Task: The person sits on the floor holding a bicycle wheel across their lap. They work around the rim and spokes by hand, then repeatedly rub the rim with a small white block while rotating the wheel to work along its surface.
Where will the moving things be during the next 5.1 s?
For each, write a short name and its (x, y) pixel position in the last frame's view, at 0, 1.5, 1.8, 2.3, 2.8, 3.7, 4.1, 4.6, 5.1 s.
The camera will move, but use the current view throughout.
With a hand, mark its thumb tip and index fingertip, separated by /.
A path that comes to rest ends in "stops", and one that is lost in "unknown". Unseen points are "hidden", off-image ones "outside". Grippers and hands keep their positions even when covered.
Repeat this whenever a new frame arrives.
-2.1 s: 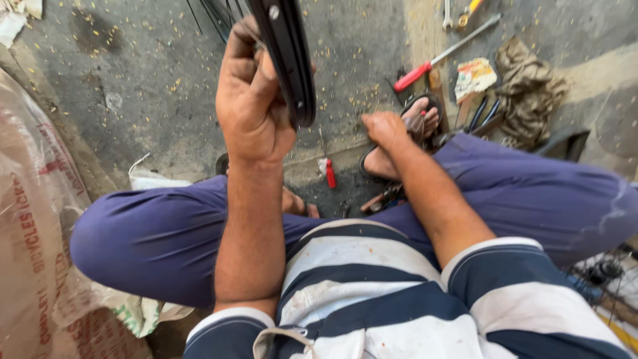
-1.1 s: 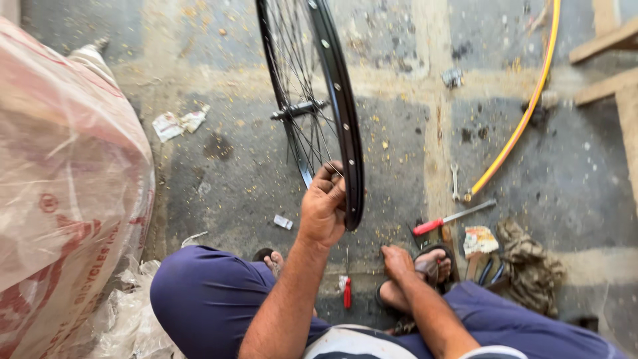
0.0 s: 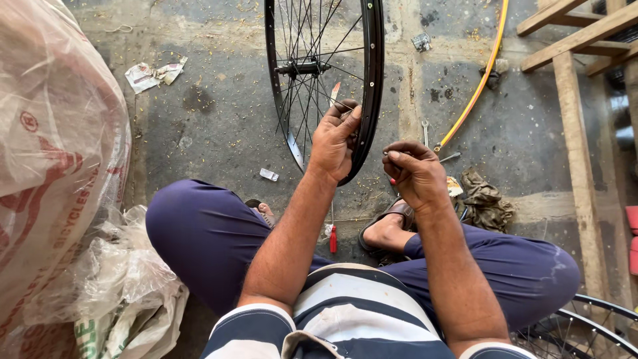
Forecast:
black spoked bicycle wheel: (321, 68) (318, 65) (320, 63) (329, 58) (318, 52) (318, 65) (313, 65) stops
left hand: (354, 110)/(353, 105) (352, 105)/(350, 101) (351, 106)/(351, 103) (357, 106)/(354, 104) (348, 101)/(346, 97) (343, 111)/(340, 100) (340, 109)/(337, 98) (339, 109)/(336, 98) (323, 110)/(315, 111)
right hand: (395, 154)/(395, 147) (361, 129)/(363, 114) (361, 129)/(366, 119) (372, 125)/(375, 118) (357, 115)/(371, 96) (342, 193)/(339, 196) (346, 194)/(344, 193) (386, 92)/(389, 104) (370, 31)/(380, 49)

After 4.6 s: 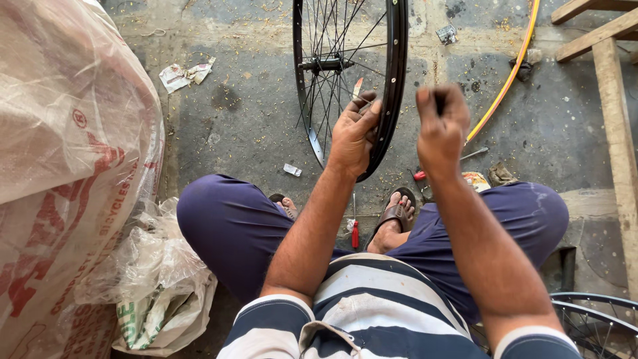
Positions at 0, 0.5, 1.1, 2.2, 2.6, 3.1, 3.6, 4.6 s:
black spoked bicycle wheel: (347, 66) (348, 66) (349, 66) (354, 52) (348, 55) (346, 60) (347, 63) (337, 66)
left hand: (374, 106)/(371, 96) (357, 108)/(348, 109) (372, 113)/(376, 107) (371, 109)/(374, 102) (372, 104)/(376, 99) (378, 108)/(378, 97) (381, 109)/(380, 97) (362, 80)/(366, 88)
right hand: (422, 89)/(424, 101) (409, 30)/(418, 47) (419, 53)/(423, 56) (384, 126)/(388, 118) (381, 121)/(397, 102) (390, 7)/(401, 12) stops

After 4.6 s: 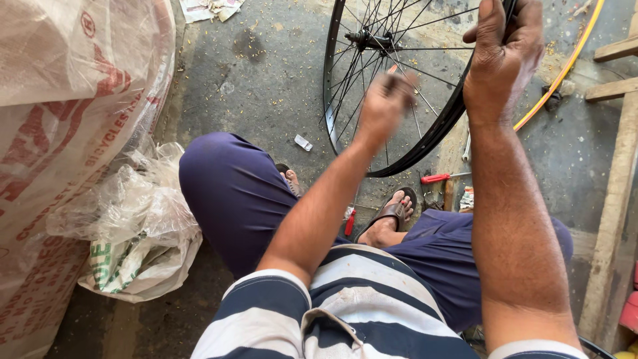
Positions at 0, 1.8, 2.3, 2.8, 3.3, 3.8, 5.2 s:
black spoked bicycle wheel: (394, 50) (388, 88) (393, 87) (399, 87) (409, 83) (407, 82) (418, 73)
left hand: (414, 72)/(412, 82) (373, 147)/(374, 143) (400, 136)/(383, 114) (405, 142)/(406, 137) (436, 126)/(429, 119) (432, 125)/(424, 118) (438, 127)/(428, 121)

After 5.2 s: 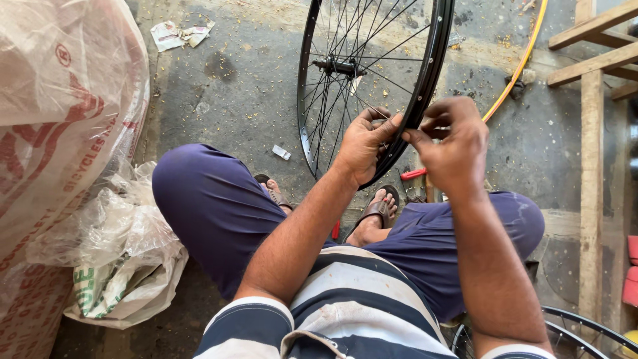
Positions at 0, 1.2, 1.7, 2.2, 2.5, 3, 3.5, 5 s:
black spoked bicycle wheel: (367, 68) (363, 144) (337, 64) (351, 54) (354, 64) (360, 75) (347, 76) (345, 39)
left hand: (395, 117)/(388, 114) (379, 116)/(388, 118) (321, 80)/(330, 64) (300, 59)/(304, 70) (305, 58)/(312, 62) (325, 70)/(324, 73) (303, 70)/(310, 69) (345, 51)/(354, 41)

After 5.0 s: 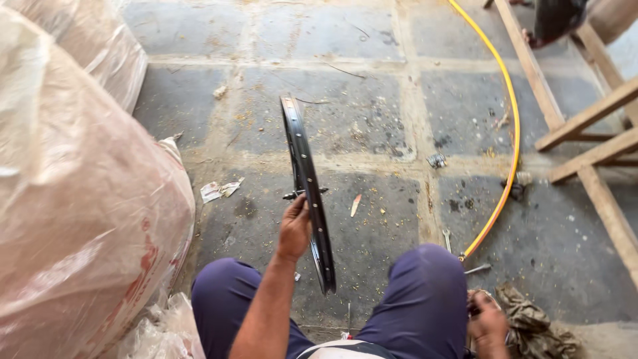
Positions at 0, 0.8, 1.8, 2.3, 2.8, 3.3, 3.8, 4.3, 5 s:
black spoked bicycle wheel: (307, 191) (304, 194) (329, 196) (330, 195) (332, 193) (321, 195) (321, 197) (321, 197) (334, 193)
left hand: (309, 201)/(314, 192) (340, 232)/(342, 236) (360, 230)/(362, 227) (361, 232)/(364, 228) (364, 229)/(366, 226) (352, 230)/(354, 225) (359, 230)/(362, 224) (367, 225)/(370, 223) (341, 247)/(333, 250)
right hand: (480, 278)/(474, 278) (312, 176)/(326, 177) (394, 252)/(394, 244) (370, 244)/(369, 236) (384, 200)/(388, 203) (336, 178)/(348, 177) (344, 177)/(355, 174) (347, 176)/(359, 173) (346, 173)/(360, 168)

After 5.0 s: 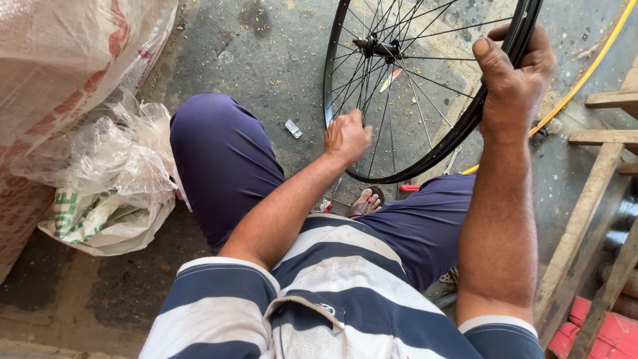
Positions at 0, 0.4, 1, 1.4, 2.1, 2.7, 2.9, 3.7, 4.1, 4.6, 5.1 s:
black spoked bicycle wheel: (414, 58) (411, 60) (412, 50) (410, 53) (414, 54) (415, 51) (413, 55) (406, 70) (408, 61) (411, 57) (415, 63)
small metal spoke nipples: hidden hidden (431, 166) (443, 158) hidden hidden hidden (427, 161) hidden hidden hidden
left hand: (371, 123)/(359, 122) (416, 146)/(419, 145) (427, 111)/(426, 105) (425, 112)/(424, 108) (426, 113)/(426, 107) (421, 112)/(418, 101) (419, 113)/(417, 103) (421, 113)/(417, 100) (425, 111)/(419, 106) (384, 103)/(378, 103) (418, 128)/(417, 132)
right hand: (478, 42)/(494, 44) (503, 28)/(497, 39) (436, 164)/(430, 164) (449, 157)/(448, 153) (435, 132)/(447, 128) (411, 170)/(411, 159) (413, 171)/(413, 165) (440, 155)/(432, 159) (498, 112)/(489, 117) (502, 60)/(499, 70) (521, 88)/(511, 91)

